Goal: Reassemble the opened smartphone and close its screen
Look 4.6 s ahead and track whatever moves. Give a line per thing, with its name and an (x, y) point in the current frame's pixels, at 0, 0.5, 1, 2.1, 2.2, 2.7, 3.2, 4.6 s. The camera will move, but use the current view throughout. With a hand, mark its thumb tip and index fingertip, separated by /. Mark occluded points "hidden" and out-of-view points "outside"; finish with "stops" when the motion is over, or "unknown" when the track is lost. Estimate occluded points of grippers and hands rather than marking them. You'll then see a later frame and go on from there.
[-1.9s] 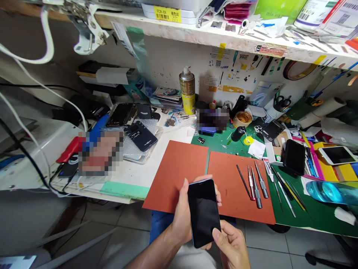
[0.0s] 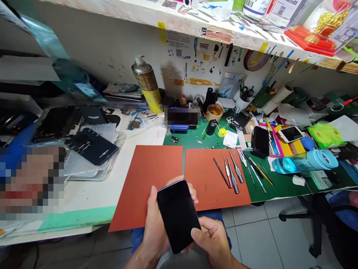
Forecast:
black smartphone: (179, 216) (179, 216) (180, 214) (186, 207) (184, 208) (191, 218) (191, 216) (183, 184)
left hand: (160, 183)/(183, 183) (160, 183)/(182, 181) (160, 182)/(182, 180) (182, 193)/(189, 182) (180, 194)/(188, 183) (191, 204)/(197, 195) (193, 203)/(199, 196) (180, 167)/(184, 165)
right hand: (192, 231)/(184, 240) (192, 231)/(184, 237) (192, 230)/(182, 236) (195, 223)/(189, 229) (195, 223)/(190, 227) (194, 198)/(192, 195) (196, 193)/(194, 195) (186, 202)/(188, 204)

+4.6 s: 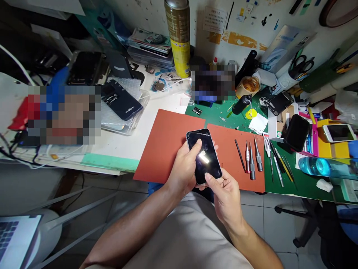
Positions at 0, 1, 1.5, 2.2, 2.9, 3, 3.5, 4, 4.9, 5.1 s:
black smartphone: (204, 156) (201, 149) (198, 146) (192, 165) (189, 167) (188, 168) (188, 168) (188, 173) (191, 169) (190, 168)
left hand: (203, 139)/(206, 138) (196, 134)/(200, 129) (184, 139)/(196, 130) (194, 163)/(195, 163) (189, 167)/(190, 167) (190, 167)/(190, 168) (187, 168)/(187, 168) (193, 175)/(194, 174) (194, 169)/(193, 169) (194, 168)/(193, 167)
right hand: (206, 174)/(205, 176) (204, 176)/(205, 182) (213, 169)/(207, 163) (206, 172)/(198, 168) (204, 173)/(195, 169) (204, 174)/(195, 169) (204, 176)/(193, 168) (203, 177)/(191, 172) (212, 179)/(197, 173) (211, 178)/(198, 175)

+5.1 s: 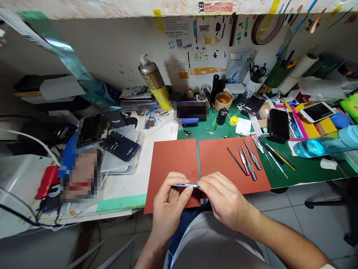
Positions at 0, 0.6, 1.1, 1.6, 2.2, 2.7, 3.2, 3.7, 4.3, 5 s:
black smartphone: (187, 187) (186, 186) (187, 185) (188, 188) (186, 185) (187, 184) (185, 184) (188, 180) (189, 191) (193, 194)
left hand: (191, 186)/(188, 186) (189, 185)/(187, 185) (187, 186)/(187, 183) (191, 187)/(189, 186) (189, 182)/(186, 183) (190, 181)/(187, 182) (180, 183)/(184, 182) (181, 181)/(184, 174) (182, 177)/(185, 173) (187, 179)/(192, 173)
right hand: (207, 190)/(195, 191) (207, 190)/(193, 190) (194, 185)/(185, 180) (197, 186)/(186, 184) (196, 186)/(186, 180) (197, 184)/(185, 182) (198, 184)/(185, 182) (197, 181)/(190, 180) (190, 191)/(188, 179) (197, 181)/(196, 188)

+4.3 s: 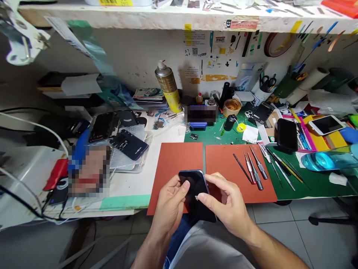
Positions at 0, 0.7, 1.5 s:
black smartphone: (197, 195) (201, 199) (202, 190)
left hand: (191, 180)/(192, 177) (196, 183)/(199, 177) (202, 172)/(207, 170)
right hand: (199, 195)/(197, 183) (205, 186)/(203, 193) (218, 169)/(215, 179)

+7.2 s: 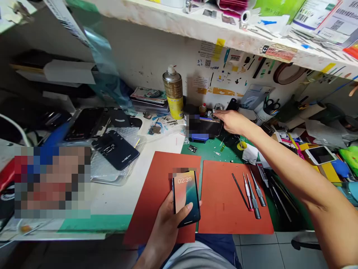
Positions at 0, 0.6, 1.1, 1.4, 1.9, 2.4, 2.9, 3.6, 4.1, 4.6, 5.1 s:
black smartphone: (186, 197) (178, 197) (182, 207) (187, 210) (190, 213) (193, 221) (196, 223) (198, 229) (201, 236) (197, 236) (195, 232)
small white cleaning wipe: hidden hidden (199, 225) (202, 209) (202, 204) (202, 213) (209, 202) (211, 208) (200, 216) (191, 233) (192, 218)
left hand: (193, 202)/(191, 185) (187, 202)/(183, 183) (194, 210)/(187, 197) (199, 217)/(191, 199) (201, 224)/(193, 201) (204, 230)/(197, 204) (207, 232)/(201, 212) (207, 240)/(204, 223) (212, 243)/(209, 230) (207, 241)/(205, 232) (206, 240)/(201, 235)
right hand: (222, 121)/(211, 118) (232, 124)/(216, 117) (203, 217)/(195, 218) (205, 206)/(199, 209) (206, 202)/(200, 204) (211, 200)/(203, 200) (206, 195)/(195, 199) (207, 199)/(200, 208) (207, 203)/(196, 213) (204, 218)/(191, 221) (201, 221)/(188, 221)

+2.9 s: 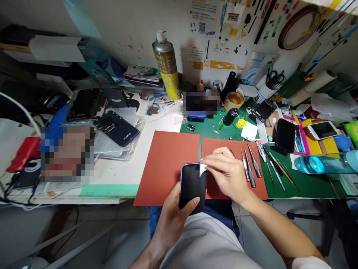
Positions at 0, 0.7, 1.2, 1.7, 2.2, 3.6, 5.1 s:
black smartphone: (193, 188) (195, 193) (198, 198) (194, 198) (192, 195) (183, 175) (192, 180)
small white cleaning wipe: (202, 168) (205, 174) (194, 179) (187, 192) (188, 182) (186, 201) (197, 177)
left hand: (202, 194)/(198, 181) (203, 200)/(201, 190) (206, 202)/(205, 194) (202, 201)/(202, 195) (202, 200)/(198, 197) (184, 175)/(188, 167) (175, 174)/(195, 171)
right hand: (200, 163)/(189, 166) (202, 167)/(194, 173) (201, 170)/(191, 177) (199, 182)/(187, 184) (196, 184)/(183, 183) (195, 202)/(182, 200) (205, 186)/(193, 186)

